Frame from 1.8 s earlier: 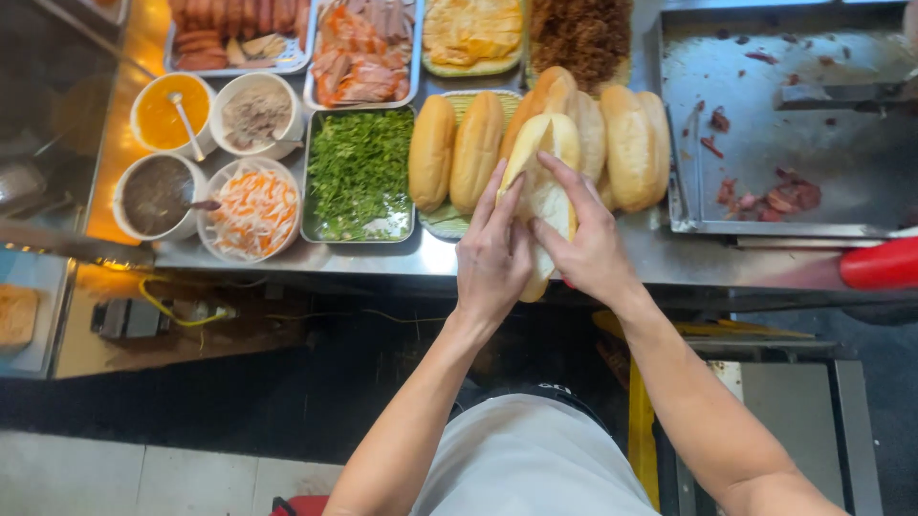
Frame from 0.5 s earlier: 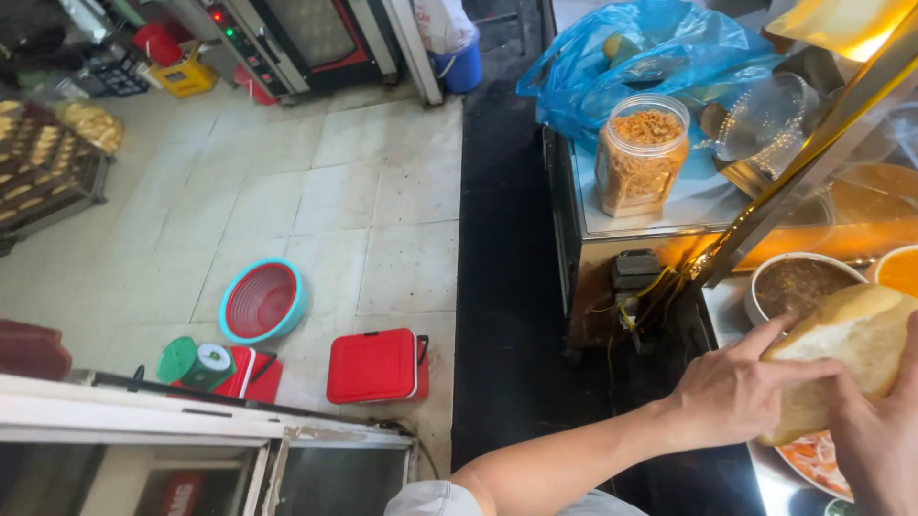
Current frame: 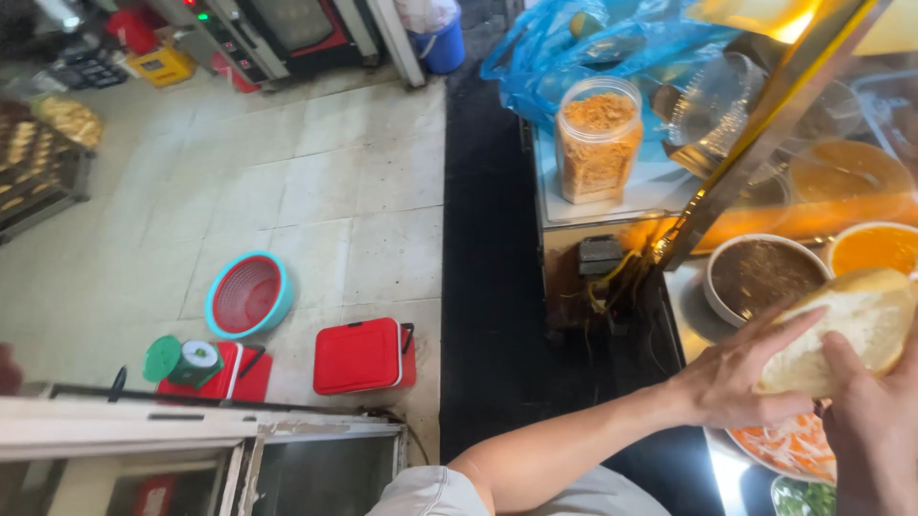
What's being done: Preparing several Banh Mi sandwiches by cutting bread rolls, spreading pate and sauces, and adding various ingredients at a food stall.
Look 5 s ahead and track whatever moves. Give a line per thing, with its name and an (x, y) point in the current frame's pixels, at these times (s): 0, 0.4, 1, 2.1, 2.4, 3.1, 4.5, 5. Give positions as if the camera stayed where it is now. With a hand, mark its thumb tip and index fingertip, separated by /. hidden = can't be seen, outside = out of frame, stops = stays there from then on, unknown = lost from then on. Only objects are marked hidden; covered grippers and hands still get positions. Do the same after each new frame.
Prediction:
split bread roll: (839, 334) (722, 271) (711, 267) (747, 247) (799, 248) (798, 251) (805, 267) (809, 270)
metal spoon for yellow spread: hidden (850, 271) (886, 263) (875, 277) (869, 275) (864, 270) outside outside
metal pate spoon: outside outside outside outside outside outside outside (908, 391)
left hand: (806, 406)/(822, 307) (700, 326)/(708, 244) (688, 317)/(699, 243) (729, 297)/(735, 217) (766, 306)/(788, 211) (755, 316)/(795, 213) (764, 322)/(802, 237) (768, 325)/(805, 240)
right hand: (829, 342)/(874, 302) (826, 293)/(830, 281) (882, 273)/(897, 263) outside (880, 316)/(879, 297) (856, 323)/(860, 298) outside (881, 392)/(885, 381)

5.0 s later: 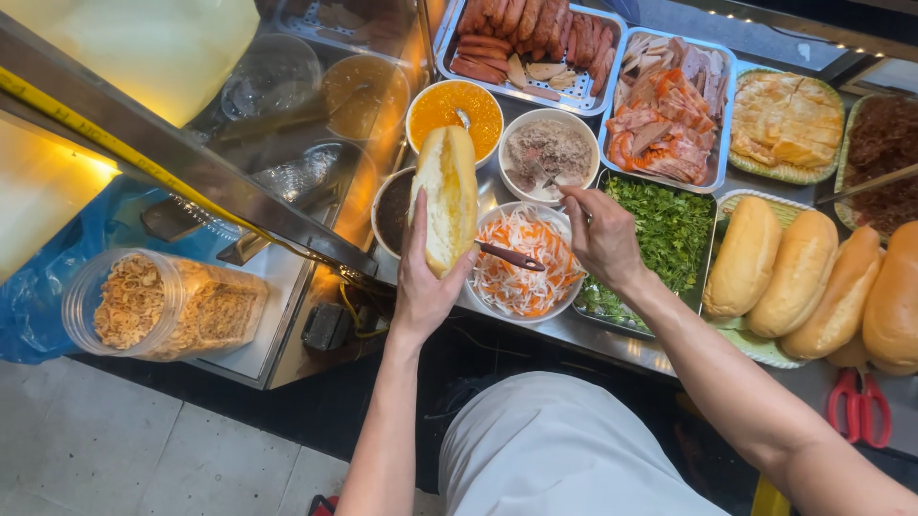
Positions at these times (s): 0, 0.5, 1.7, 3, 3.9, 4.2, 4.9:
split bread roll: (446, 199) (447, 199) (439, 166) (465, 197) (431, 185) (427, 190) (445, 201)
metal pate spoon: (568, 196) (558, 191) (497, 251) (522, 180) (537, 191) (550, 169) (590, 146)
left hand: (473, 254)/(420, 187) (473, 252)/(420, 189) (464, 235)/(401, 150) (486, 268)/(419, 174) (453, 272)/(392, 174) (446, 276)/(387, 180) (468, 290)/(406, 196)
right hand: (563, 205)/(558, 193) (556, 181)/(546, 177) (540, 294)/(525, 274) (541, 205)/(528, 186) (579, 185)/(559, 182) (592, 161)/(573, 161) (617, 157)/(613, 149)

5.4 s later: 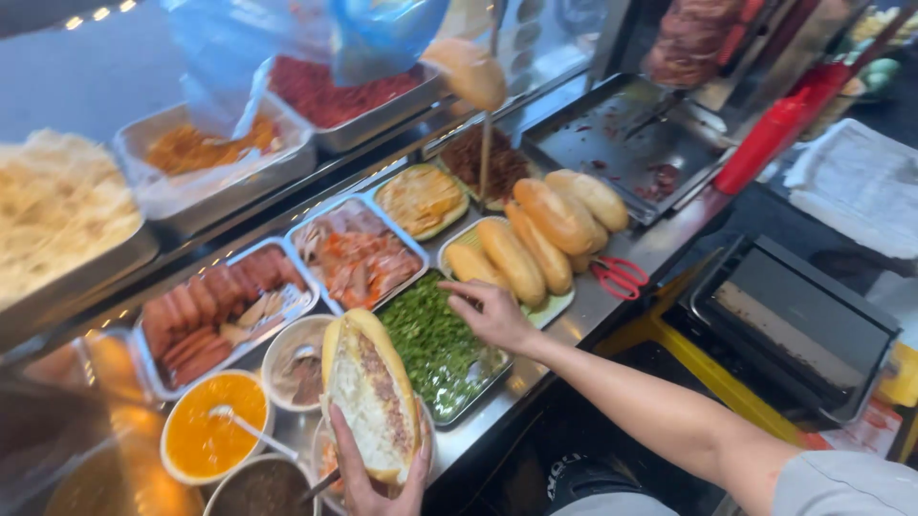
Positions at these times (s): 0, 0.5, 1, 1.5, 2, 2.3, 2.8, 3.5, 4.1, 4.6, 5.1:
split bread roll: (370, 394) (547, 303) (612, 245) (582, 263) (536, 292) (523, 296) (536, 289) (368, 56) (392, 75) stops
split bread roll: (555, 215) (555, 215) (555, 215) (555, 215) (555, 215) (555, 215) (555, 215) (555, 215) (555, 215) (538, 212) (600, 228)
red squeeze bottle: (763, 143) (763, 143) (780, 115) (811, 147) (698, 249) (663, 262) (661, 171) (714, 173) (717, 154) (726, 147) (740, 138)
left hand: (424, 451)/(330, 410) (586, 344)/(517, 311) (648, 280)/(579, 251) (625, 296)/(557, 273) (583, 315)/(510, 305) (571, 318)/(497, 308) (599, 323)/(495, 301) (401, 63)/(361, 43) (495, 203)/(466, 203) (533, 221)/(505, 218) (595, 252)/(564, 232)
right hand: (449, 306)/(439, 288) (670, 174)/(646, 193) (734, 150)/(703, 162) (676, 226)/(683, 184) (602, 217)/(616, 184) (609, 239)/(616, 211) (622, 173)/(600, 179) (695, 187)/(669, 194) (719, 156)/(680, 165) (699, 183)/(667, 190) (595, 237)/(597, 194)

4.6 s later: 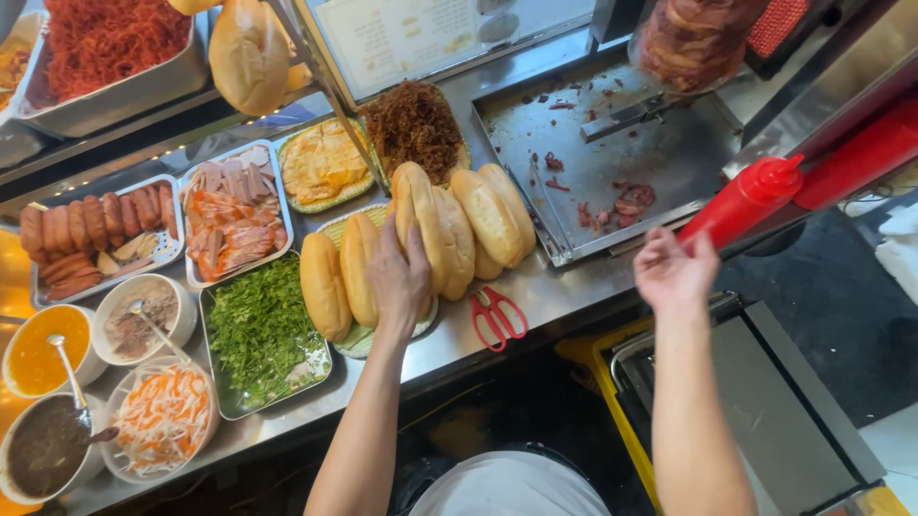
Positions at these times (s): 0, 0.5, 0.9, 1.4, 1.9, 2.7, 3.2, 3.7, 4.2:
split bread roll: (417, 219) (476, 267) (386, 331) (119, 487) outside outside outside outside outside
metal spoon for yellow spread: (70, 374) (70, 374) (70, 374) (70, 374) (70, 374) (32, 331) outside (49, 337) outside
left hand: (414, 227)/(394, 210) (465, 293)/(442, 253) (388, 358)/(361, 316) outside/(62, 487) outside (33, 498)/outside (40, 483)/outside (54, 460)/outside (27, 447)/outside
right hand: (708, 232)/(666, 224) (476, 272)/(502, 219) (412, 319)/(396, 302) (171, 505)/(140, 407) outside (70, 351)/(60, 333) (29, 348)/(33, 343) (103, 294)/(102, 301) (77, 425)/(57, 426)

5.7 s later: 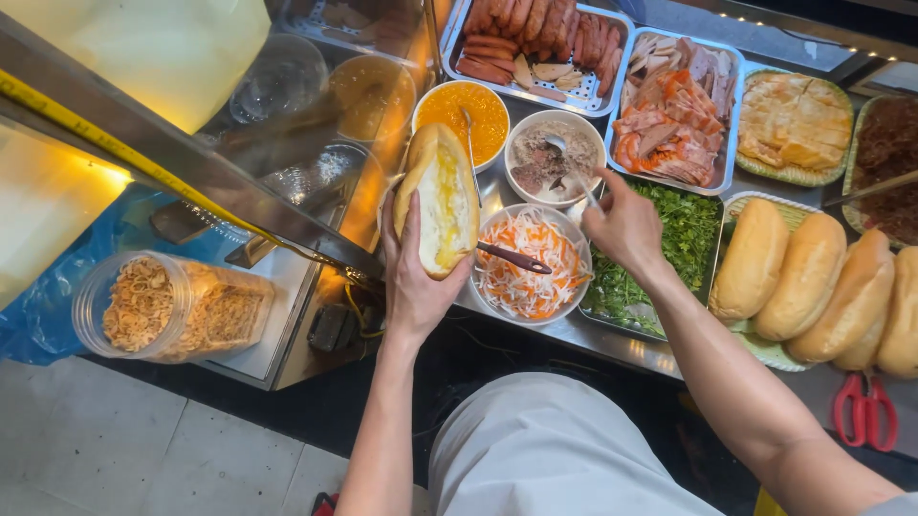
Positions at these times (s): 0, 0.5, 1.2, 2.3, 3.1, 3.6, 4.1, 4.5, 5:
split bread roll: (439, 199) (450, 199) (454, 199) (465, 166) (464, 177) (430, 150) (446, 161) (447, 167) (457, 177)
metal pate spoon: (577, 175) (568, 177) (578, 188) (559, 249) (525, 175) (512, 265) (539, 206) (568, 162) (599, 154)
left hand: (471, 260)/(408, 188) (481, 258)/(419, 187) (484, 258)/(425, 187) (490, 246)/(427, 144) (493, 250)/(413, 150) (477, 226)/(384, 136) (477, 250)/(408, 157) (481, 251)/(397, 156) (490, 256)/(414, 174)
right hand: (583, 212)/(595, 170) (559, 172)/(556, 167) (582, 188)/(572, 187) (589, 254)/(571, 247) (554, 218)/(546, 201) (558, 305)/(544, 290) (585, 197)/(565, 196) (620, 151)/(598, 157) (643, 141)/(623, 147)

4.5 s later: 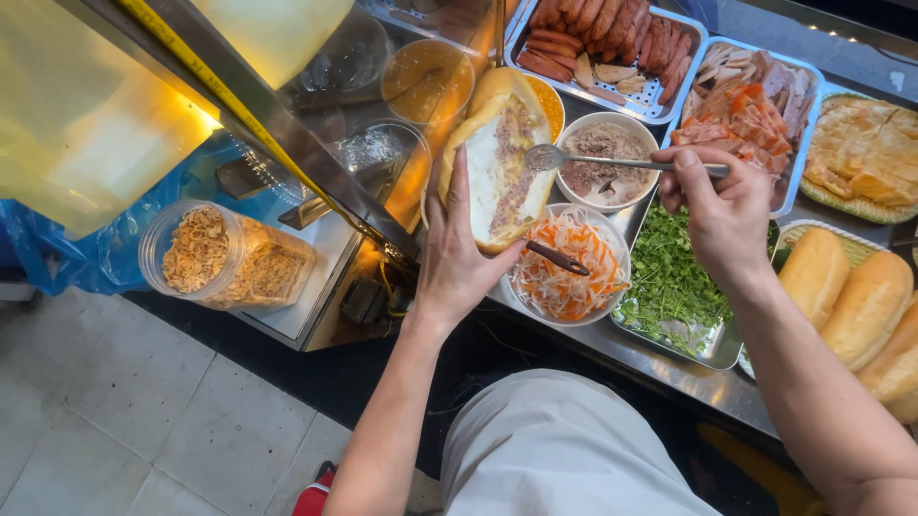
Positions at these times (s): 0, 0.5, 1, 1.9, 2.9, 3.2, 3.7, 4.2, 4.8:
split bread roll: (501, 161) (509, 171) (571, 193) outside outside outside outside outside outside
metal pate spoon: (625, 163) (659, 157) (640, 173) (692, 195) (692, 195) (692, 195) (692, 195) (692, 195) hidden
left hand: (526, 247)/(453, 145) (534, 253)/(468, 164) (580, 278)/(529, 178) (892, 489)/outside outside outside outside outside outside
right hand: (681, 156)/(656, 160) (707, 147)/(683, 152) (646, 203)/(645, 186) outside outside outside outside outside outside

